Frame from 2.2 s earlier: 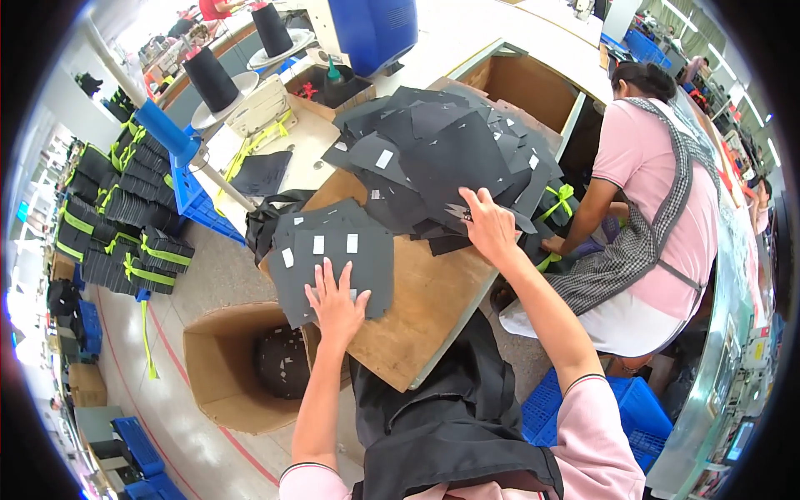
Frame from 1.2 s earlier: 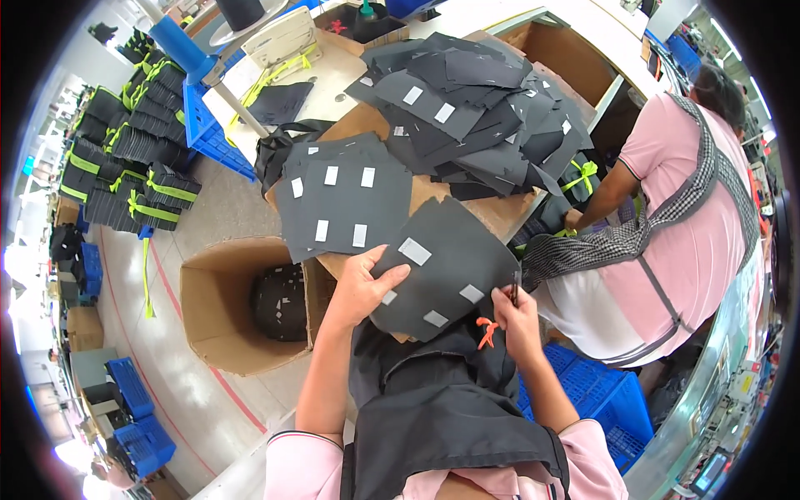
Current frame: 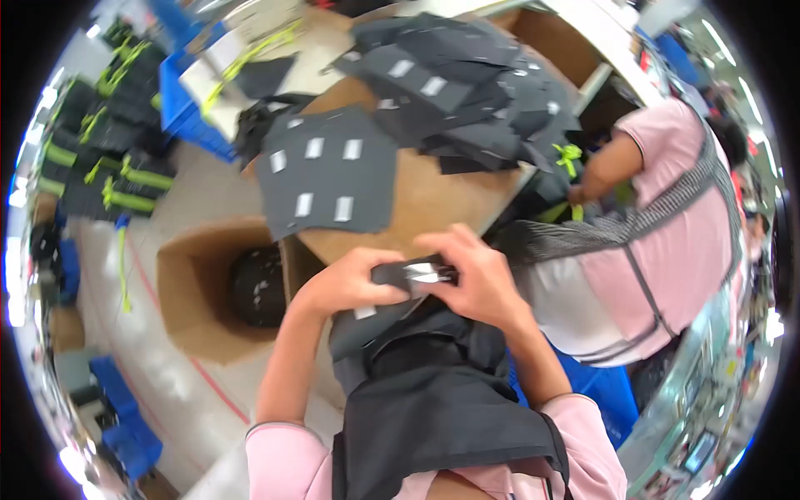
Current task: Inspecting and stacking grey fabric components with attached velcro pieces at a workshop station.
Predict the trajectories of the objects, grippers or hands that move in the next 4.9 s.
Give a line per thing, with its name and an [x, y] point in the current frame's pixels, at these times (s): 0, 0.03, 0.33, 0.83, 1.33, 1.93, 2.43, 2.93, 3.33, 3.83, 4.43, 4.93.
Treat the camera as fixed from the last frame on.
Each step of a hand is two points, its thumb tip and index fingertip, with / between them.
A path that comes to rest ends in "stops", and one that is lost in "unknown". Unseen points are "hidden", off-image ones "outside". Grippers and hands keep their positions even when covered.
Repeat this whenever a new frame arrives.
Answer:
grey fabric panel with velcro patches: [388, 290] [384, 293] [375, 296] [384, 285] [377, 299] [380, 300] [381, 302] [385, 303] [385, 303] [374, 264] [380, 274] [397, 309]
thread snips with orange cord: [432, 272] [426, 276] [424, 284] [421, 275] [406, 274] [409, 280] [408, 281] [422, 286] [426, 278] [452, 279] [461, 260] [440, 283]
left hand: [401, 302]/[408, 276] [401, 303]/[408, 277] [352, 299]/[347, 243] [367, 264]/[374, 264] [365, 270]/[378, 271] [372, 271]/[384, 275] [370, 270]/[382, 279] [374, 273]/[387, 283] [373, 271]/[385, 280] [337, 243]/[351, 238] [359, 284]/[286, 211] [418, 293]/[409, 270]
right hand: [430, 282]/[429, 258] [427, 283]/[425, 258] [416, 292]/[427, 278] [413, 277]/[414, 255] [409, 283]/[407, 265] [416, 289]/[417, 272] [414, 290]/[415, 273] [428, 293]/[431, 280] [428, 285]/[430, 271] [439, 286]/[430, 285] [443, 267]/[443, 250] [437, 290]/[442, 269]

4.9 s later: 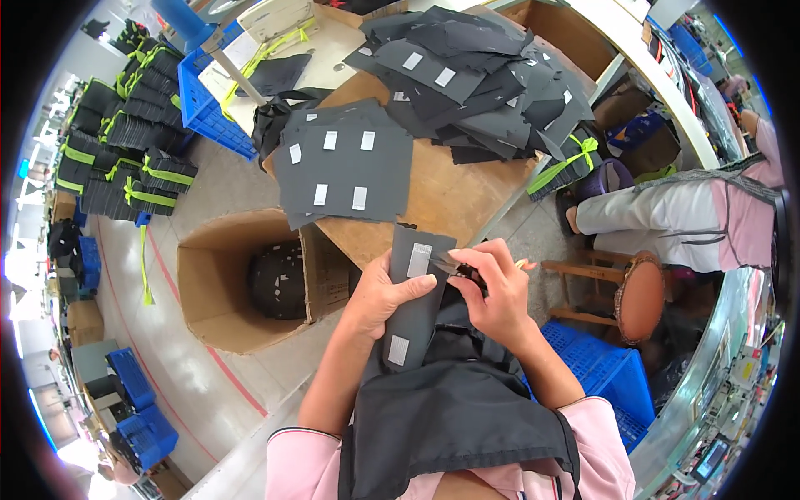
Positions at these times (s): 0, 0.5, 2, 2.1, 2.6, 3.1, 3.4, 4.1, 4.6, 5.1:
grey fabric panel with velcro patches: [414, 294] [414, 300] [423, 284] [422, 283] [411, 263] [348, 181] [352, 180] [363, 168] [372, 197] [277, 288]
stack of grey fabric panels: [342, 165] [342, 165] [342, 165] [342, 165] [342, 165] [342, 165] [346, 169] [358, 159] [369, 177] [288, 277]
thread snips with orange cord: [458, 267] [451, 269] [475, 273] [469, 272] [485, 250] [475, 253] [418, 185] [419, 173] [455, 176] [435, 203]
left hand: [435, 277]/[427, 255] [429, 283]/[427, 262] [424, 258]/[416, 252] [422, 255]/[414, 249] [398, 234]/[392, 223] [321, 174]/[265, 168] [319, 182]/[293, 180] [336, 161]/[330, 165] [325, 212]/[315, 207] [272, 310]/[253, 331]
right hand: [455, 275]/[459, 253] [454, 276]/[455, 256] [475, 284]/[487, 264] [469, 280]/[475, 263] [475, 254]/[483, 236] [459, 252]/[463, 239] [410, 188]/[411, 169] [412, 183]/[408, 168] [443, 189]/[437, 175] [427, 214]/[422, 209]

